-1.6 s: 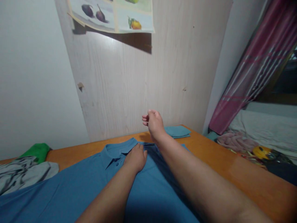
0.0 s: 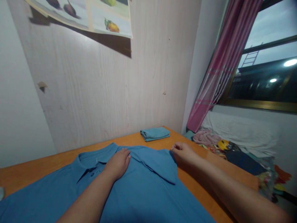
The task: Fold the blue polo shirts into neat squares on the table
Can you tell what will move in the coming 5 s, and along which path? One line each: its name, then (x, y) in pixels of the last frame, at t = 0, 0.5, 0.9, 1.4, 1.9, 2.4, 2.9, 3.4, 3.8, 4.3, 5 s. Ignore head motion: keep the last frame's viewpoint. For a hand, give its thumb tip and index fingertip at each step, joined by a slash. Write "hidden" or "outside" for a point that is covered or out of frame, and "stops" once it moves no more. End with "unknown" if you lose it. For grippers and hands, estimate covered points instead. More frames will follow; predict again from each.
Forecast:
blue polo shirt with buttoned collar: (122, 198) (119, 196) (118, 195) (117, 196) (115, 193) (108, 193) (110, 194) (114, 194) (120, 194) (118, 194) (116, 197)
left hand: (131, 157)/(130, 152) (133, 157)/(132, 153) (135, 157)/(132, 151) (135, 158)/(132, 151) (130, 156)/(132, 150) (109, 143)/(111, 146) (117, 155)/(116, 150) (128, 152)/(128, 146) (140, 161)/(137, 152) stops
right hand: (172, 149)/(173, 152) (165, 147)/(166, 149) (165, 143)/(167, 145) (147, 142)/(147, 143) (135, 146)/(134, 144) (136, 144)/(135, 143) (136, 144)/(135, 144) (149, 135)/(149, 138) (165, 140)/(168, 144) (162, 140)/(167, 143) (143, 154)/(144, 147)

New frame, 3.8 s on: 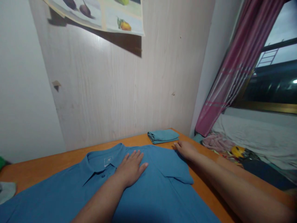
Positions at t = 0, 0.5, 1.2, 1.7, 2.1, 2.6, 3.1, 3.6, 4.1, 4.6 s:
blue polo shirt with buttoned collar: (127, 198) (125, 198) (124, 202) (120, 213) outside (109, 220) (109, 217) (108, 222) outside outside
left hand: (148, 164)/(144, 155) (148, 164)/(144, 155) (148, 165)/(144, 154) (142, 160)/(143, 154) (101, 162)/(102, 168) (101, 182)/(106, 174) (105, 180)/(106, 172) (102, 184)/(106, 174) (97, 198)/(103, 198) (102, 197)/(108, 194)
right hand: (175, 143)/(177, 147) (171, 143)/(176, 146) (152, 157)/(152, 149) (142, 178)/(141, 165) (142, 178)/(141, 166) (126, 164)/(124, 158) (116, 167)/(114, 166) (114, 168)/(113, 159) (112, 190)/(111, 191) (107, 198)/(112, 193)

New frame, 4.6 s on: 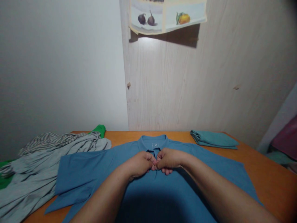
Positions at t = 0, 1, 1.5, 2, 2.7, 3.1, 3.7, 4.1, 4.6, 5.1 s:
left hand: (154, 168)/(157, 168) (152, 165)/(154, 168) (153, 164)/(154, 167) (156, 165)/(155, 166) (154, 165)/(155, 164) (154, 166)/(157, 164) (152, 167)/(154, 161) (149, 169)/(153, 166) (152, 167)/(153, 169) unknown

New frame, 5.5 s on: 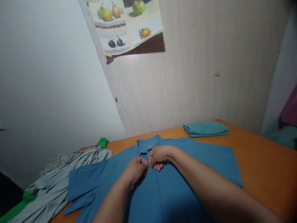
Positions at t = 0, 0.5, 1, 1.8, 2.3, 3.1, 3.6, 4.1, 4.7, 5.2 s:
blue polo shirt with buttoned collar: (156, 186) (156, 187) (155, 187) (156, 187) (156, 186) (154, 183) (152, 181) (153, 181) stops
right hand: (151, 169)/(151, 168) (151, 167)/(151, 167) (151, 169)/(151, 167) (151, 170)/(150, 168) (150, 166)/(151, 167) (147, 154)/(150, 158) (152, 156)/(149, 157) (154, 154)/(150, 144) (155, 154)/(152, 150) (153, 152)/(152, 145)

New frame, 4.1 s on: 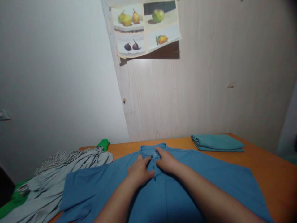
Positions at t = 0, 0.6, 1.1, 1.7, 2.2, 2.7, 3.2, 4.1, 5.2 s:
left hand: (153, 172)/(151, 158) (151, 170)/(154, 168) (150, 166)/(152, 167) (151, 166)/(152, 167) (150, 166)/(153, 167) (151, 165)/(151, 165) (149, 167)/(149, 161) (151, 165)/(148, 160) (147, 164)/(148, 160)
right hand: (158, 163)/(155, 152) (160, 164)/(157, 158) (158, 161)/(158, 153) (159, 167)/(157, 166) (158, 167)/(156, 167) (158, 169)/(156, 168) (158, 170)/(156, 168) (156, 170)/(154, 167) (156, 162)/(157, 163)

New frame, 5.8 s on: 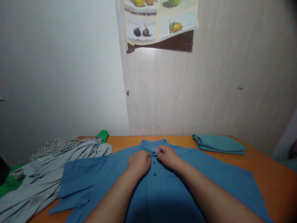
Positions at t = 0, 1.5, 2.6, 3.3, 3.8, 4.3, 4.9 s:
left hand: (149, 159)/(151, 162) (153, 155)/(154, 155) (156, 151)/(154, 152) (154, 153)/(154, 151) (154, 156)/(154, 152) (157, 152)/(153, 152) (154, 153)/(152, 152)
right hand: (159, 157)/(157, 155) (158, 154)/(156, 151) stops

